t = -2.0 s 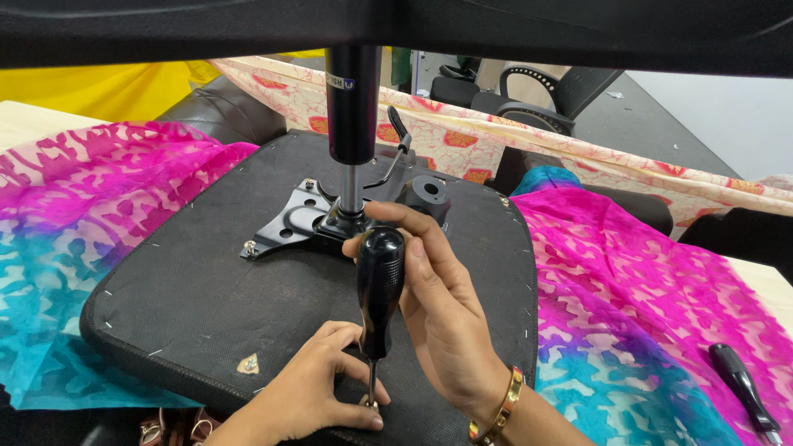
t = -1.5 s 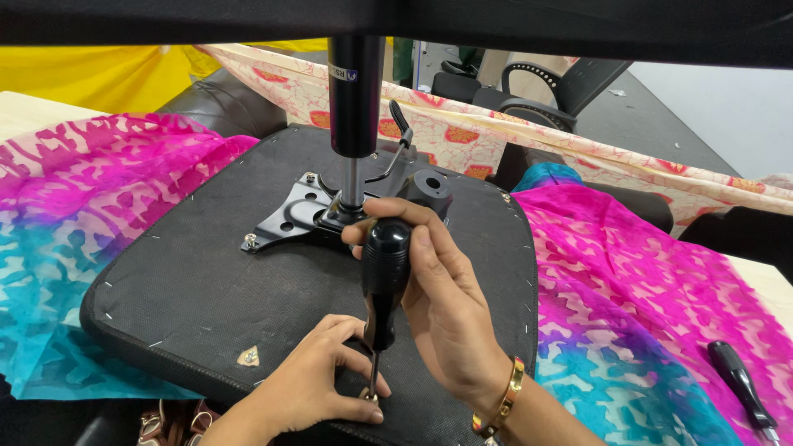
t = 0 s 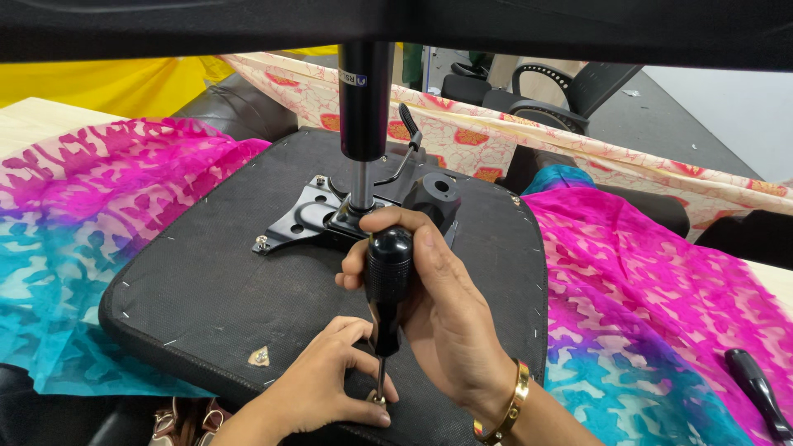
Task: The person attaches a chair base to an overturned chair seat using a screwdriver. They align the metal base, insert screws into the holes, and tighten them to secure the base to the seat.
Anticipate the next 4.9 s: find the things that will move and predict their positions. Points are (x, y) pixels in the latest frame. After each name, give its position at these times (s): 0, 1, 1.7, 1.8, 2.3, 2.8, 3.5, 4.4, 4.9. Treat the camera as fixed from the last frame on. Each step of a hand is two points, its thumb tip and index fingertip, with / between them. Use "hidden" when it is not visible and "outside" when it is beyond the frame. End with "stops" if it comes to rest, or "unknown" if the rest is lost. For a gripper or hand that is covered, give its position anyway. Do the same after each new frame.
right hand: (430, 230)/(368, 230) (430, 227)/(375, 229) (407, 247)/(374, 224) (429, 235)/(382, 215) (423, 227)/(373, 218) (427, 233)/(385, 223) (444, 228)/(387, 218) (430, 238)/(410, 187) (417, 246)/(383, 212)

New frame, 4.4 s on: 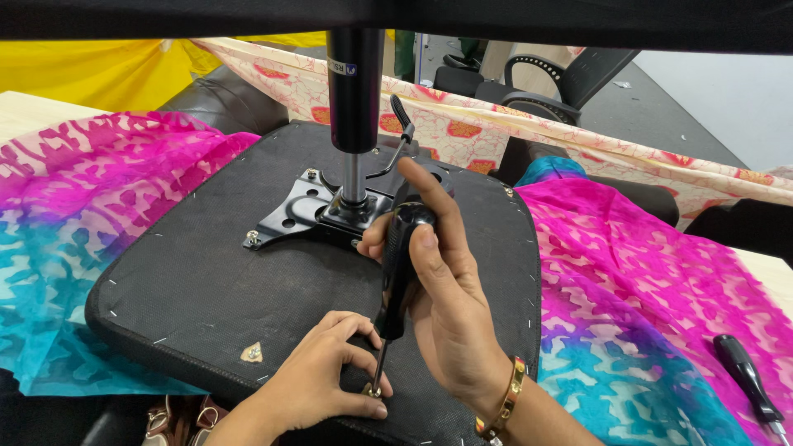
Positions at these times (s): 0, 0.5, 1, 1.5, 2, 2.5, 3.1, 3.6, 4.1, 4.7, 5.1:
black-handled screwdriver: (393, 300) (383, 301) (503, 291) (463, 318) stops
left hand: (382, 422)/(387, 394) (382, 417)/(383, 390) (397, 415)/(374, 392) (386, 411)/(378, 402) (380, 389)/(361, 379) (390, 375)/(355, 379) (395, 385)/(360, 387) (377, 410)/(369, 399) (393, 421)/(394, 404) (380, 367)/(349, 378) (383, 409)/(379, 400)
right hand: (423, 229)/(403, 178) (411, 238)/(376, 204) (580, 217)/(561, 200) (471, 276)/(490, 249) stops

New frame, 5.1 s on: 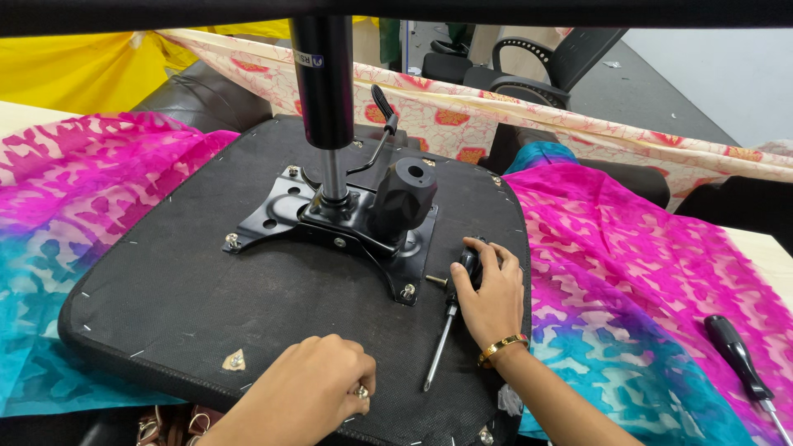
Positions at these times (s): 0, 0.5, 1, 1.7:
left hand: (365, 407)/(362, 398) (365, 374)/(343, 382) (311, 317)/(318, 355) (313, 317)/(315, 353)
right hand: (456, 267)/(469, 242) (455, 267)/(470, 243) (317, 425)/(341, 385) (347, 411)/(359, 390)

